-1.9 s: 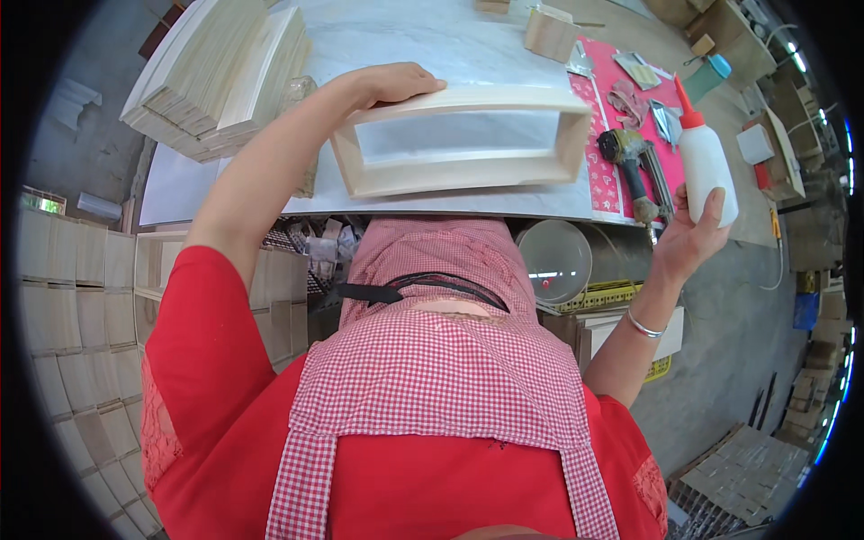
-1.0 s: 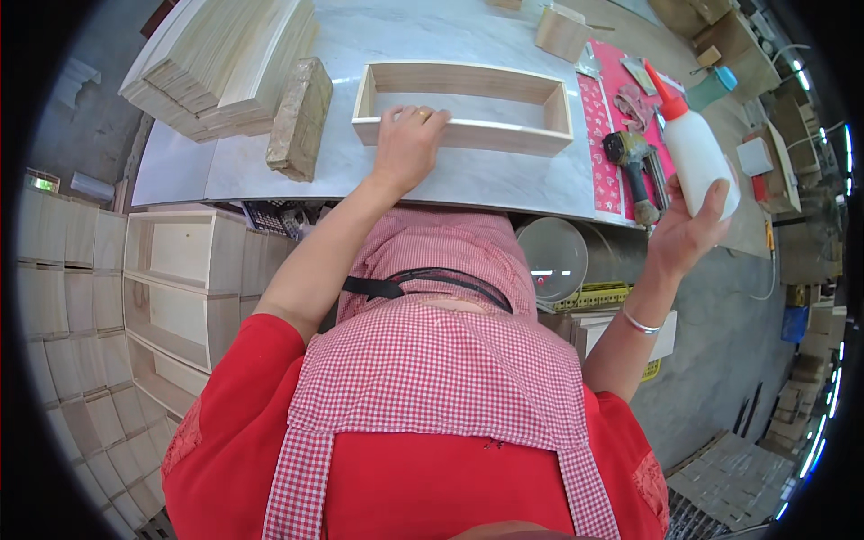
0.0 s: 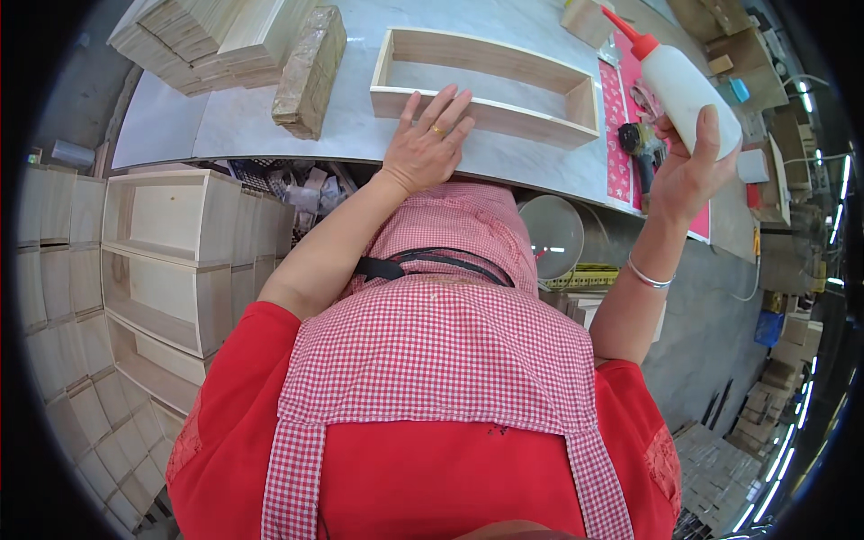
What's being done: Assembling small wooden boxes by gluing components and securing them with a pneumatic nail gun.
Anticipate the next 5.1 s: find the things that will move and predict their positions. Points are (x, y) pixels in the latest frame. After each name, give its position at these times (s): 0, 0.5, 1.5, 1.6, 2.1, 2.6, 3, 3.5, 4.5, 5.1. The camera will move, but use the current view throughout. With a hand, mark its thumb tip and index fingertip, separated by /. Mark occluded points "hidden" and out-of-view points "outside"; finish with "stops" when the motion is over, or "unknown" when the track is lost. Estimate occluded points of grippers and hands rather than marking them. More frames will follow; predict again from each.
white glue bottle with red nozzle: (684, 92) (677, 85) (579, 49) (523, 60) (472, 57) (471, 55) (488, 40) (465, 61) (459, 29) (487, 20)
left hand: (455, 141)/(468, 121) (453, 142)/(461, 124) (460, 145)/(463, 131) (461, 145)/(463, 133) (465, 146)/(466, 140) (465, 144)/(465, 147) (466, 149)/(467, 150) (467, 147)/(467, 148) (464, 150)/(467, 145) (462, 153)/(458, 153)
right hand: (713, 106)/(713, 102) (702, 98)/(699, 93) (595, 51)/(601, 35) (547, 50)/(565, 30) (480, 46)/(500, 27) (479, 45)/(500, 29) (484, 49)/(510, 17) (463, 51)/(489, 37) (460, 14)/(482, 11) (488, 3)/(507, 5)

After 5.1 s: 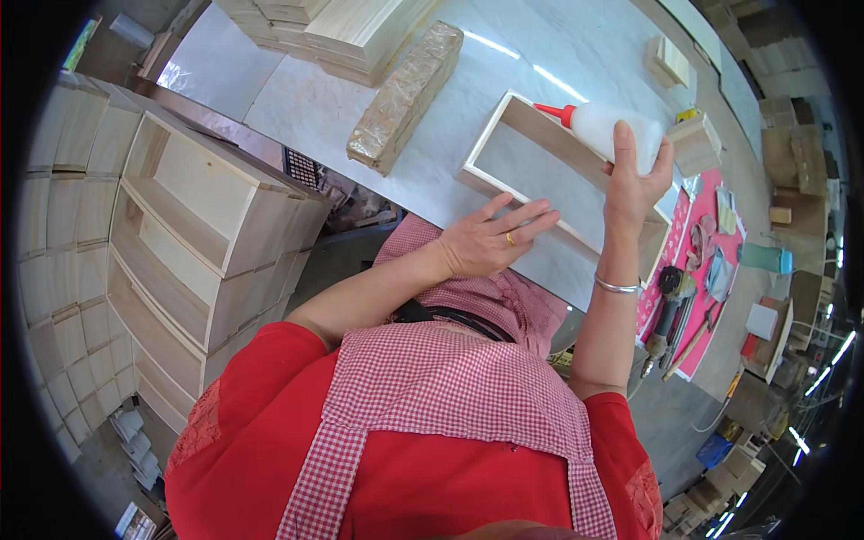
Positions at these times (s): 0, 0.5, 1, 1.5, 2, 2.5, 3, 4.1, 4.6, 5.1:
white glue bottle with red nozzle: (612, 134) (661, 187) (696, 239) (709, 267) (699, 299) (682, 305) (556, 189) (669, 296) (686, 322) (698, 291)
left hand: (520, 245)/(516, 242) (515, 237)/(514, 237) (511, 236)/(509, 233) (508, 234)/(508, 231) (508, 232)/(508, 229) (503, 233)/(508, 228) (517, 251)/(521, 242) (504, 248)/(514, 244) (499, 245)/(509, 241) unknown
right hand: (623, 122)/(637, 125) (671, 179)/(680, 184) (705, 233)/(709, 240) (717, 260)/(718, 266) (708, 290)/(710, 292) (696, 298)/(693, 294) (574, 177)/(587, 175) (682, 287)/(681, 284) (699, 314)/(697, 312) (709, 284)/(705, 284)

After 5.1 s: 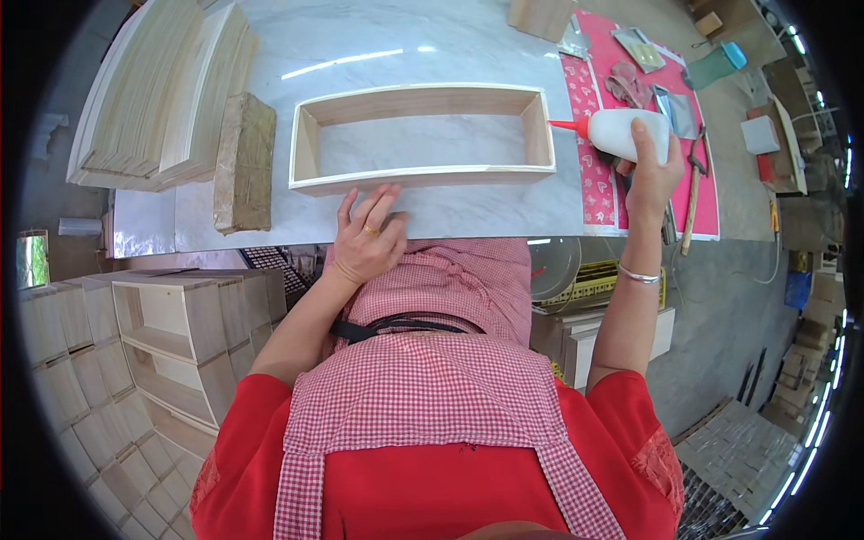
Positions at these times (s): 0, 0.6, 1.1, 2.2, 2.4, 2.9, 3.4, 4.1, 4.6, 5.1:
rectangular wooden box frame: (422, 137) (422, 139) (415, 182) stops
white glue bottle with red nozzle: (624, 134) (582, 85) (615, 78) (585, 80) stops
thin flat wooden panel: (624, 343) (624, 343) (624, 343) (624, 343) (636, 351) (636, 348) (647, 348) (614, 99) (471, 110) (370, 134)
right hand: (639, 119)/(643, 124) (595, 73)/(604, 80) (607, 79)/(635, 86) (681, 301)/(692, 317) (627, 328)/(629, 356) (607, 326)/(618, 366) (603, 337)/(623, 366) (623, 197)/(671, 135) unknown

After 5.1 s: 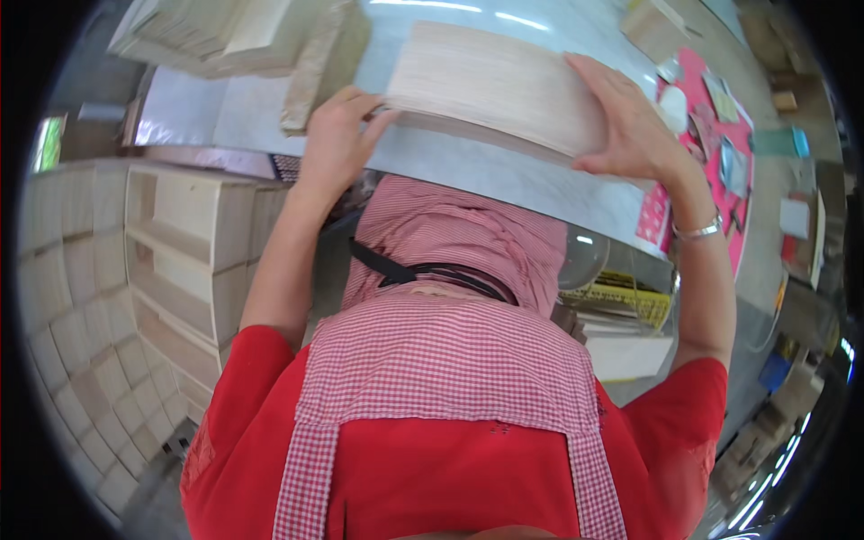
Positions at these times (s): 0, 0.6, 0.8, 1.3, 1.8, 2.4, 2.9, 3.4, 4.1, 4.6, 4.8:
rectangular wooden box frame: (479, 136) (479, 136) (479, 136) (479, 136) (479, 136) (479, 136) (488, 146) (497, 155) (400, 143) stops
thin flat wooden panel: (493, 88) (529, 102) (531, 101) (546, 103) (545, 103) (538, 119) (545, 121) (513, 112) stops
yellow pneumatic nail gun: (687, 205) (687, 205) (687, 205) (687, 205) (687, 205) (687, 205) (687, 205) (692, 192) (692, 247) stops
left hand: (393, 115)/(384, 102) (381, 113)/(369, 110) (379, 112)/(368, 110) (378, 109)/(366, 107) (379, 109)/(369, 106) (365, 134)/(358, 131) (500, 148)/(485, 100) (581, 179)/(594, 122) (586, 177)/(604, 125) (590, 181)/(600, 126) (579, 168)/(592, 108)
right hand: (587, 153)/(576, 57) (564, 154)/(553, 69) (565, 154)/(549, 72) (633, 189)/(639, 184) (628, 181)/(633, 182) (624, 194)/(630, 197) (661, 209)/(682, 194) (681, 215)/(702, 204) (672, 259)/(682, 248) (664, 255)/(672, 257) (665, 249)/(673, 252)

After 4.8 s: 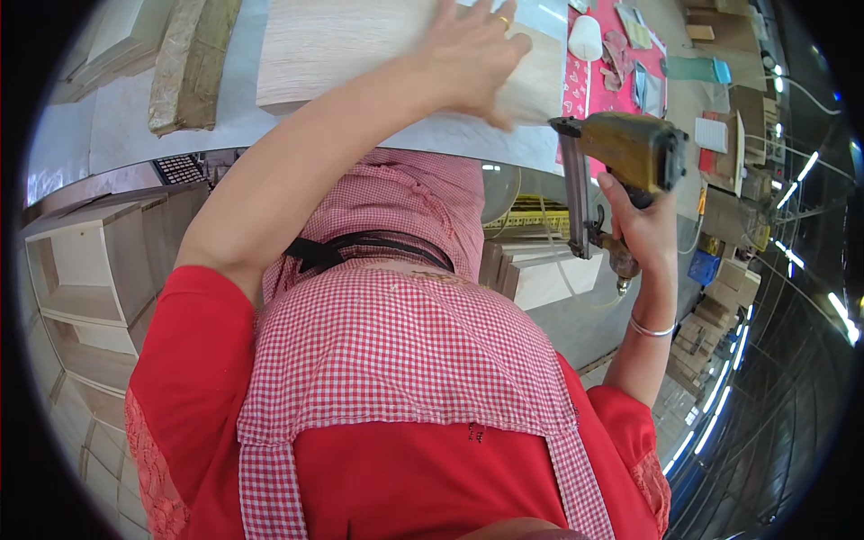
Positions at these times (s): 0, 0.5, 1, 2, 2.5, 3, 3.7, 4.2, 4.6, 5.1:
rectangular wooden box frame: (286, 108) (430, 111) hidden hidden (468, 109) stops
thin flat wooden panel: (408, 47) (438, 53) (450, 57) (447, 47) (478, 60) stops
yellow pneumatic nail gun: (624, 170) (600, 151) (604, 153) (544, 139) (604, 196) (609, 206) (596, 163) (613, 139) (610, 140) (602, 139)
strip of nails: hidden hidden hidden hidden hidden hidden hidden hidden (639, 97) (601, 119)
left hand: (493, 101)/(506, 37) (385, 90)/(393, 15) (378, 104)/(378, 26) (346, 89)/(337, 33) (555, 246)/(550, 217) (570, 258)/(566, 238) (532, 232)/(520, 215) (536, 222)/(529, 203) (532, 225)/(521, 204) (531, 237)/(516, 202)
right hand: (600, 176)/(607, 177) (576, 165)/(584, 156) (573, 170)/(580, 167) (515, 169)/(528, 154) (578, 200)/(581, 194) (598, 207)/(595, 209) (608, 160)/(594, 175) (634, 109)/(637, 119) (639, 99)/(641, 106) (606, 119)/(608, 115)

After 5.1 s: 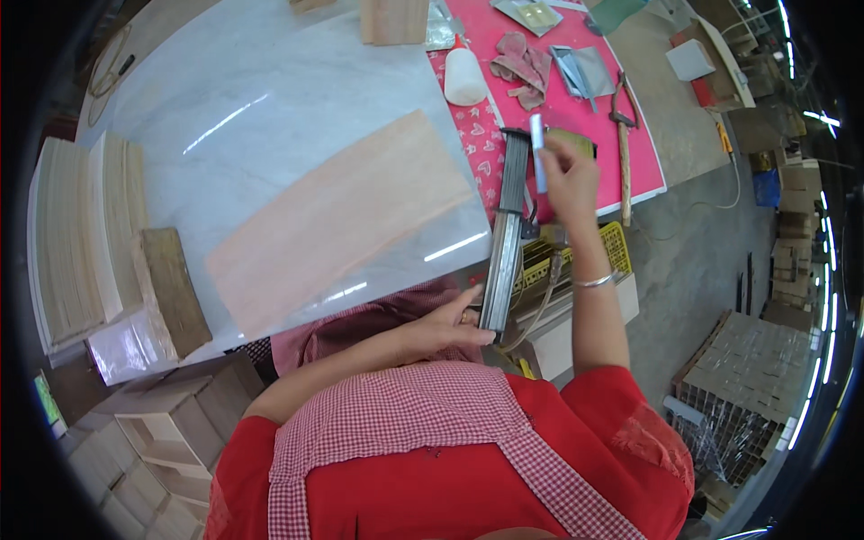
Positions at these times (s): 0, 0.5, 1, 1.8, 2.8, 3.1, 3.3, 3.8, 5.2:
thin flat wooden panel: (340, 217) (340, 217) (340, 217) (340, 217) (333, 204) (331, 201) (329, 205) (332, 209) (305, 210)
yellow pneumatic nail gun: (543, 182) (550, 176) (549, 177) (547, 174) (582, 233) (475, 241) (458, 247) (472, 248) (320, 327)
strip of nails: (539, 153) (521, 165) (517, 167) hidden hidden hidden hidden hidden hidden
left hand: (490, 339)/(487, 293) (498, 335)/(486, 286) (498, 335)/(488, 289) (492, 348)/(485, 286) (288, 282)/(243, 245) (282, 297)/(250, 253) (283, 291)/(249, 246) (280, 292)/(246, 254) (266, 308)/(233, 260)
right hand: (542, 151)/(546, 142) (524, 166)/(529, 157) (520, 165)/(525, 158) (539, 162)/(554, 152) (556, 272)/(570, 266) (474, 283)/(481, 261) (456, 289)/(467, 263) (457, 287)/(479, 269) (318, 363)/(340, 343)

